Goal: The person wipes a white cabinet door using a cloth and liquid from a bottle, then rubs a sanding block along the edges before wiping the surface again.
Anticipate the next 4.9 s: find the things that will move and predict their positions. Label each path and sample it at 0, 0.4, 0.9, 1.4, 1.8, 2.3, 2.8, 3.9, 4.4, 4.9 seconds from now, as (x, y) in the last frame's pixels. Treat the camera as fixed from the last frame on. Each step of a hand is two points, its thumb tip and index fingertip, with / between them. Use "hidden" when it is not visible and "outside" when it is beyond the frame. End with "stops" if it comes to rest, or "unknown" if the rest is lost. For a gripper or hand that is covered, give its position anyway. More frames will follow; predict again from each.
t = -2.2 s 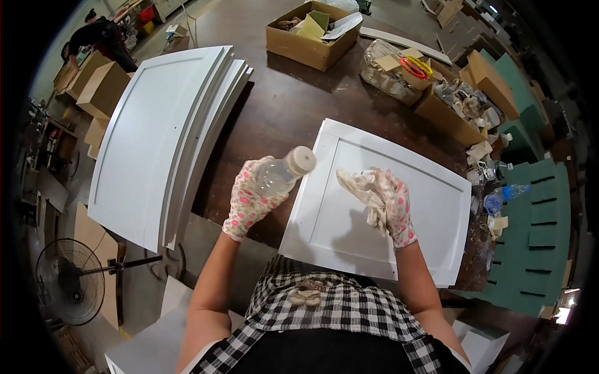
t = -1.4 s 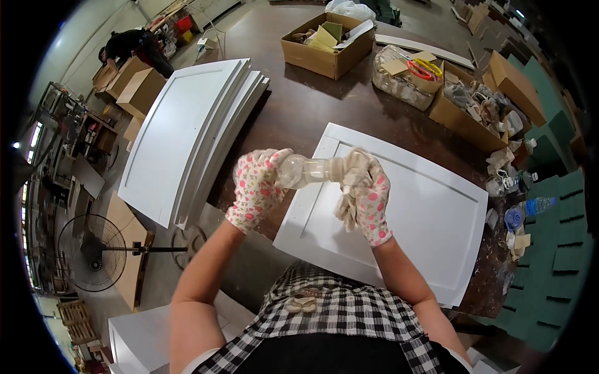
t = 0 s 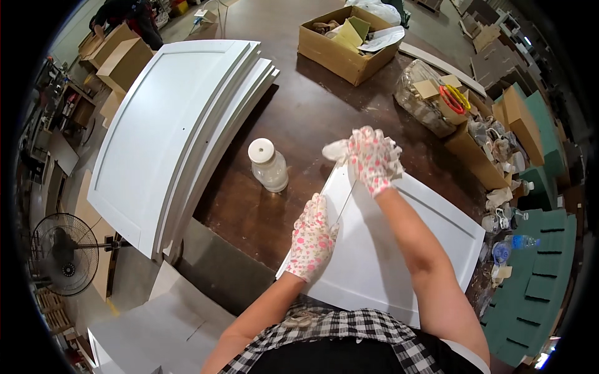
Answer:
crumpled off-white cloth: (360, 152) (351, 176) (343, 171) (420, 191) (340, 165) (336, 187) (340, 207) (306, 237) (350, 135) (286, 308)
left hand: (333, 227)/(318, 199) (329, 227)/(314, 199) (326, 225)/(311, 199) (328, 220)/(311, 193) (326, 222)/(309, 196) (321, 216)/(302, 189) (311, 209)/(289, 186) (351, 301)/(353, 286) (358, 299)/(358, 296) (346, 298)/(348, 286)
right hand: (350, 148)/(356, 143) (349, 147)/(354, 144) (334, 167)/(340, 159) (421, 182)/(424, 176) (335, 163)/(338, 152) (334, 187)/(343, 181) (324, 207)/(321, 185) (291, 253)/(290, 236) (341, 129)/(349, 118) (289, 303)/(281, 302)

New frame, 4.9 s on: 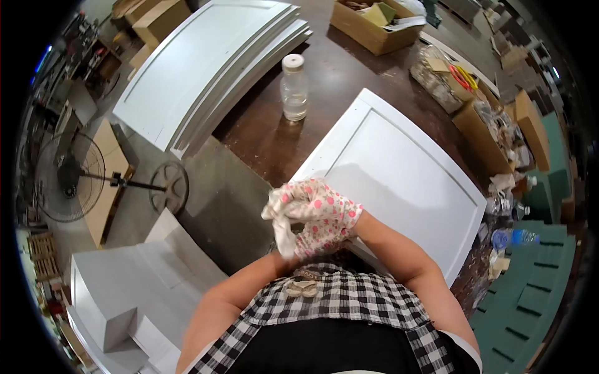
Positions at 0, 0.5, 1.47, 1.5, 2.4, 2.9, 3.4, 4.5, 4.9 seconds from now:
crumpled off-white cloth: (285, 217) (412, 217) (463, 239) (463, 238) (502, 259) hidden hidden (422, 190) (373, 167)
white cabinet door: (389, 187) (399, 191) (396, 198) (396, 198) (444, 141) (386, 207) (381, 205) (385, 194) (375, 196)
left hand: (344, 242)/(348, 229) (333, 212)/(339, 208) (324, 135)/(321, 115) (323, 135)/(320, 115) (317, 67)/(313, 49) (301, 153)/(313, 160) (303, 179)/(315, 167) (316, 159)/(303, 133) (297, 130)/(280, 111)
right hand: (289, 211)/(282, 210) (426, 214)/(424, 195) (477, 227)/(474, 224) (476, 226)/(473, 223) (525, 264)/(526, 254) (458, 272)/(467, 268) (449, 275)/(458, 269) (429, 176)/(432, 169) (371, 166)/(374, 156)

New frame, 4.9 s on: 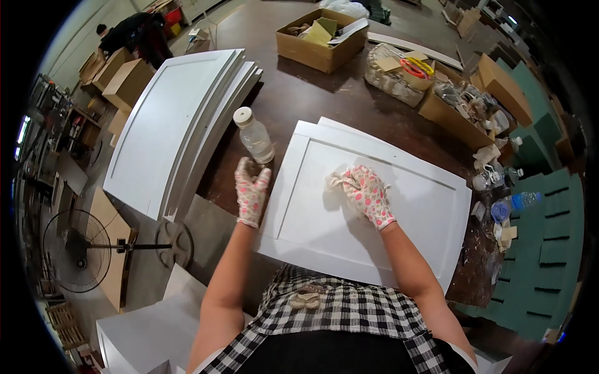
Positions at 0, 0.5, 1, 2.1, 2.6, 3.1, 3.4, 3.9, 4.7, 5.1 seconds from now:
clear plastic bottle with white cap: (255, 137) (263, 137) (308, 179) (244, 138) stops
crumpled off-white cloth: (348, 185) (369, 197) (330, 187) (362, 148) (356, 150) (347, 144) (349, 142) (365, 152) (334, 155) (340, 140)
left hand: (269, 171)/(249, 157) (277, 152)/(262, 128) (295, 197)/(297, 164) (282, 175)/(260, 158) (303, 175)/(283, 157) (303, 174)/(284, 156) (305, 173)/(286, 156) (304, 173)/(286, 156) (310, 173)/(287, 153) (311, 173)/(287, 153)
right hand: (345, 185)/(347, 173) (380, 190)/(377, 185) (362, 177)/(362, 173) (350, 144)/(349, 140) (339, 147)/(334, 143) (333, 141)/(328, 138) (335, 139)/(330, 135) (345, 148)/(335, 142) (310, 152)/(306, 144) (316, 135)/(314, 128)

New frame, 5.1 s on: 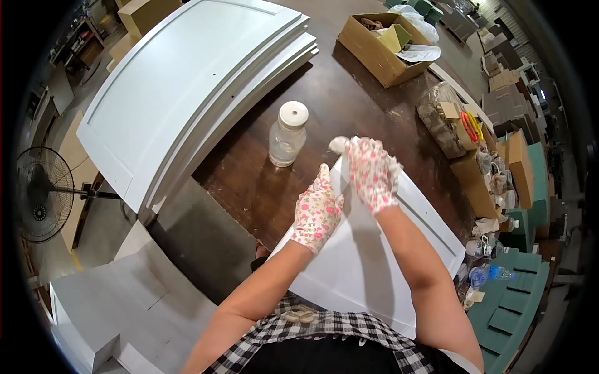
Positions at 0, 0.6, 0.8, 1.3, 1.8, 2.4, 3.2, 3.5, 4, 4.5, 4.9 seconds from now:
crumpled off-white cloth: (363, 159) (353, 174) (367, 144) (458, 240) (361, 158) (454, 244) (414, 282) stops
small dark metal blade: hidden hidden hidden hidden hidden hidden (437, 303) (437, 303) (437, 303) (437, 300) (451, 236)
left hand: (338, 198)/(320, 165) (336, 200)/(319, 169) (335, 198)/(319, 170) (324, 194)/(314, 164) (327, 194)/(317, 164) (320, 185)/(312, 156) (298, 163)/(293, 138) (301, 163)/(294, 139) (317, 176)/(311, 150) (324, 185)/(316, 155) (332, 190)/(319, 159)
right hand: (356, 156)/(355, 146) (343, 175)/(343, 164) (359, 150)/(355, 138) (457, 235)/(457, 233) (341, 147)/(343, 128) (451, 241)/(455, 233) (440, 314)/(440, 313) (432, 311)/(435, 312) (435, 315)/(440, 313) (427, 304)/(431, 305) (439, 244)/(437, 238)

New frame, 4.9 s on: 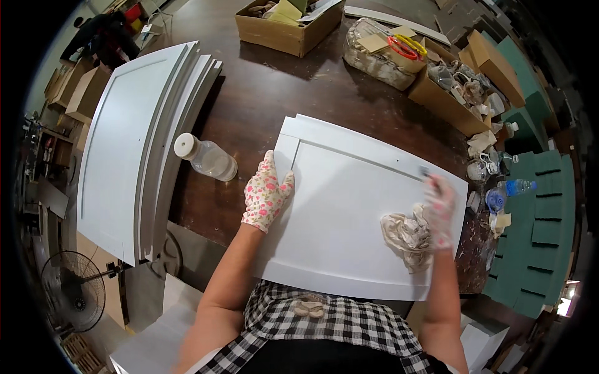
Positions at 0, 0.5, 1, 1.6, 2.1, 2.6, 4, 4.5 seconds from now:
small dark metal blade: (427, 174) (319, 133) (321, 134) (320, 135) (324, 133) (312, 139) (318, 136) (314, 131)
right hand: (429, 185)/(425, 179) (324, 146)/(325, 138) (327, 146)/(326, 138) (327, 145)/(325, 138) (327, 146)/(326, 138) (317, 152)/(316, 143) (335, 139)/(332, 136) (329, 131)/(326, 131)

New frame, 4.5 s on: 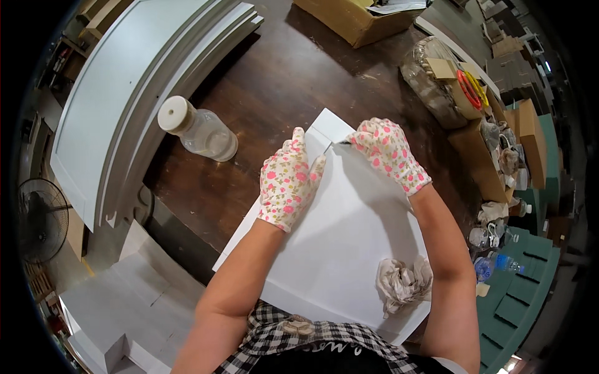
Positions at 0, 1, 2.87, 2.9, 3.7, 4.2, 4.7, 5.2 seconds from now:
small dark metal blade: (345, 142) (327, 123) (342, 138) (343, 137) (400, 173) hidden hidden hidden
left hand: (319, 161)/(295, 131) (318, 159)/(295, 132) (318, 158)/(294, 130) (318, 158)/(294, 130) (318, 154)/(293, 129) (311, 154)/(292, 123) (308, 150)/(293, 118) (295, 137)/(280, 110)
right hand: (357, 143)/(353, 142) (343, 124)/(337, 121) (359, 142)/(355, 140) (359, 140)/(353, 137) (403, 177)/(403, 178) (340, 146)/(338, 135) (446, 219)/(445, 210) (452, 292)/(462, 285)

